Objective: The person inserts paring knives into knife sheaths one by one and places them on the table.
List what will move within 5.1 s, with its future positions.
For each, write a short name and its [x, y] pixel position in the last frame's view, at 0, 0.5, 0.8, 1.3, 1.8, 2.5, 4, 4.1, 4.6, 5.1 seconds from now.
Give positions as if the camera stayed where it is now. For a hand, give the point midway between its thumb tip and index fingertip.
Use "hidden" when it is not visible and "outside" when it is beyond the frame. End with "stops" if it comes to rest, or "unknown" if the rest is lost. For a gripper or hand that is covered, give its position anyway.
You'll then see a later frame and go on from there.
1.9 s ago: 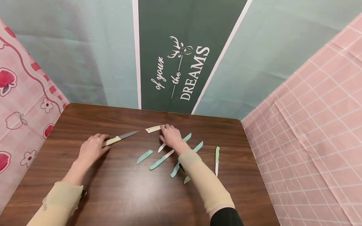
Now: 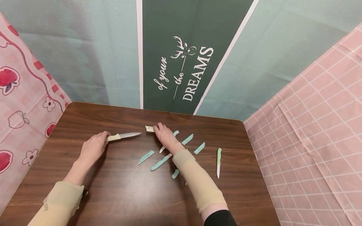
cream-handled paring knife: [119, 136] [122, 133] [124, 131] [125, 130] [125, 130] [129, 131] [137, 134] stops
left hand: [109, 139] [112, 135] [112, 132] [113, 132] [114, 132] [118, 132] [127, 135] [128, 135] [129, 135] [131, 135]

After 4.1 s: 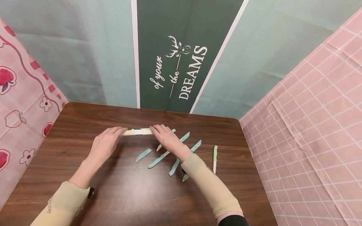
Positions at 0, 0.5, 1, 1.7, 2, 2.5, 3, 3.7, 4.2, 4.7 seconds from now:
cream-handled paring knife: [134, 132] [135, 132] [137, 132] [137, 133] [137, 132] [137, 134] [134, 135] [130, 135] [127, 138] [125, 138]
cream knife sheath: [149, 131] [149, 131] [149, 131] [147, 132] [147, 132] [146, 134] [144, 135] [140, 134] stops
left hand: [124, 133] [126, 133] [128, 133] [129, 135] [130, 135] [130, 137] [127, 137] [123, 138] [121, 140] [119, 141]
right hand: [156, 131] [156, 132] [156, 132] [155, 133] [154, 133] [154, 135] [151, 135] [147, 133] [144, 135] [141, 136]

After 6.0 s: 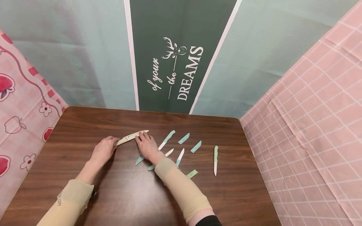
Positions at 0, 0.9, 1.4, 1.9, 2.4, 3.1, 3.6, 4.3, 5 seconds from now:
teal knife sheath: [140, 159] [140, 159] [140, 159] [140, 159] [143, 156] [144, 155] [144, 154] [145, 154] [145, 145]
left hand: [118, 144] [122, 140] [135, 143] [142, 151] [144, 157] [145, 157] [145, 156] [146, 156] [147, 145]
right hand: [139, 141] [148, 136] [164, 136] [170, 138] [169, 140] [171, 141] [171, 140] [169, 138] [172, 134]

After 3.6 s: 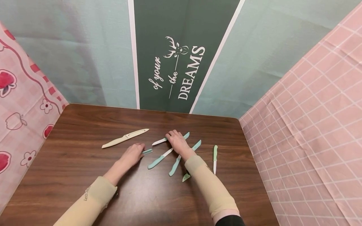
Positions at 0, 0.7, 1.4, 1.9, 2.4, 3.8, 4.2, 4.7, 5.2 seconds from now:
teal-handled paring knife: [165, 139] [163, 138] [167, 131] [167, 131] [167, 132] [164, 134] [163, 133] [163, 135] [161, 135]
teal knife sheath: [145, 153] [146, 153] [146, 143] [145, 135] [144, 134] [146, 137] [143, 135] [144, 136] [145, 137]
left hand: [145, 155] [146, 154] [148, 143] [146, 136] [145, 133] [149, 136] [146, 135] [146, 137] [149, 138]
right hand: [171, 138] [170, 137] [172, 133] [172, 131] [171, 132] [168, 134] [169, 134] [168, 135] [166, 136]

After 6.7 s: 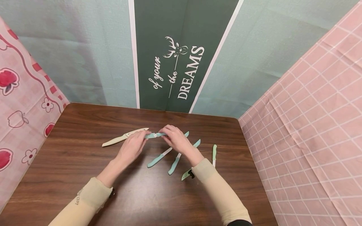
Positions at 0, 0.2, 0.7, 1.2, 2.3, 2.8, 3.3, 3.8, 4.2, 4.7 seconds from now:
teal-handled paring knife: [157, 135] [157, 135] [156, 135] [155, 137] [152, 143] [151, 144] stops
teal knife sheath: [148, 137] [148, 137] [148, 137] [146, 139] [144, 146] [143, 147] stops
left hand: [151, 137] [152, 137] [151, 138] [149, 140] [148, 147] [145, 148] [144, 149] stops
right hand: [163, 136] [162, 136] [162, 137] [160, 137] [159, 141] [158, 143] [157, 143] stops

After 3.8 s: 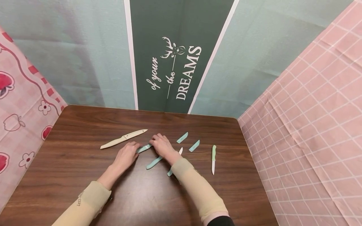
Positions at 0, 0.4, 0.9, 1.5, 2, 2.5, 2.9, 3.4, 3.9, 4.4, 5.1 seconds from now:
left hand: [142, 151] [141, 152] [141, 152] [141, 152] [141, 152] [149, 152] [154, 157] [158, 163] [158, 164] [156, 162] [154, 159]
right hand: [155, 145] [154, 146] [154, 146] [154, 146] [154, 143] [170, 138] [186, 137] stops

